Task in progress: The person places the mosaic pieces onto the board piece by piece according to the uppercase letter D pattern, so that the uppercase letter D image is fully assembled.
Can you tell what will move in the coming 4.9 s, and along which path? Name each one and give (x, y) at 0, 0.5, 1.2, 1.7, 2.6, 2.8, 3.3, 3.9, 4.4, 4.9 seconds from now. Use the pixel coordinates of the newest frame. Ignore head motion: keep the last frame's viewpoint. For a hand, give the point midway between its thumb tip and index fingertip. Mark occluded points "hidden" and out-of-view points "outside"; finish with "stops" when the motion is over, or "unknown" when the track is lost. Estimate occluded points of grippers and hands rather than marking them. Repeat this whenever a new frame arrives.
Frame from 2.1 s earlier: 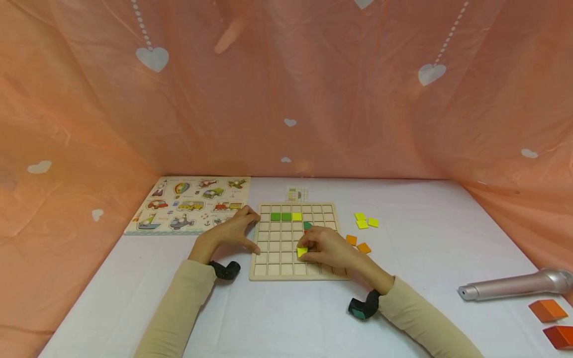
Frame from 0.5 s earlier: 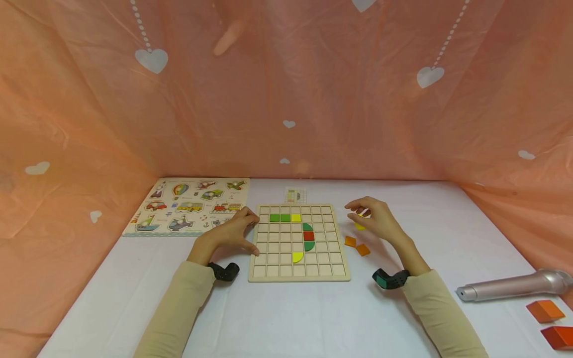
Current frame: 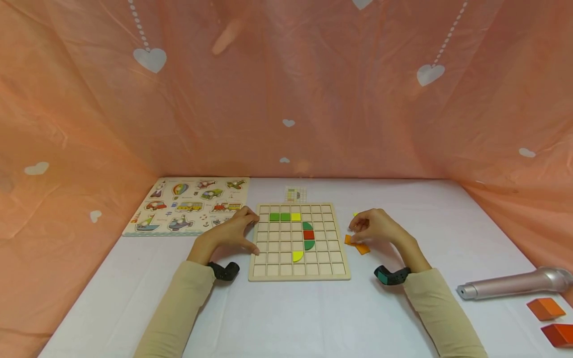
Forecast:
orange square mosaic piece: (349, 240) (350, 238) (307, 235) (288, 256) stops
orange square mosaic piece: (363, 249) (363, 249) (363, 249) (363, 249) (363, 249) (363, 249) (363, 249) (360, 247) (352, 240) (295, 248)
right hand: (348, 237) (348, 240) (305, 238) (283, 258) (299, 242) (318, 236) (351, 234) (357, 249) (345, 243) (288, 249)

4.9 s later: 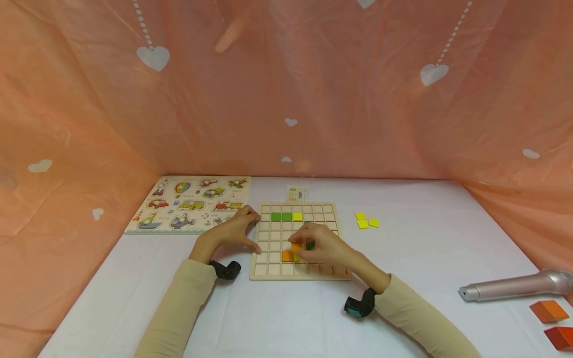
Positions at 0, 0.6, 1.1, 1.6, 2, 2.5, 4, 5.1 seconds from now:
orange square mosaic piece: (296, 248) (274, 260) stops
yellow square mosaic piece: (360, 216) (360, 216) (360, 216) (360, 216) hidden hidden (299, 224) (275, 245)
right hand: (290, 248) (269, 262) (270, 260) (278, 245) (312, 220) (343, 207) (295, 226) (278, 237)

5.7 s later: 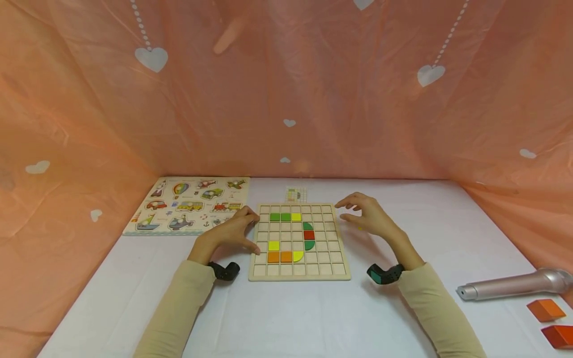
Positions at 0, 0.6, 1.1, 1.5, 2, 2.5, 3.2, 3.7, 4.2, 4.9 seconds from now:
yellow square mosaic piece: (372, 222) (372, 222) (372, 221) (361, 209) (303, 214) (275, 234) stops
right hand: (335, 212) (365, 214) (368, 223) (357, 212) (297, 216) (271, 235) (278, 228) (330, 217) (354, 224) (347, 222)

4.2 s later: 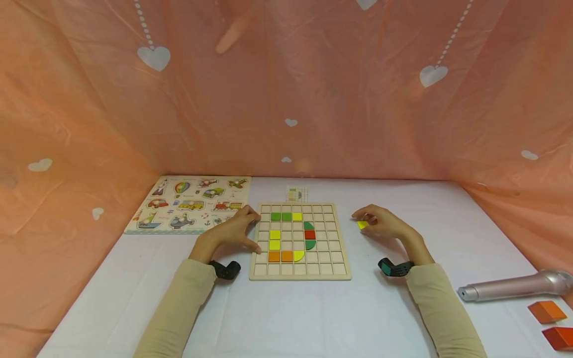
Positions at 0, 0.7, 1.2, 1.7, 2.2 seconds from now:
yellow square mosaic piece: (363, 225) (353, 221) (311, 216) (282, 220) (274, 227)
right hand: (355, 224) (348, 222) (306, 218) (277, 222) (270, 227)

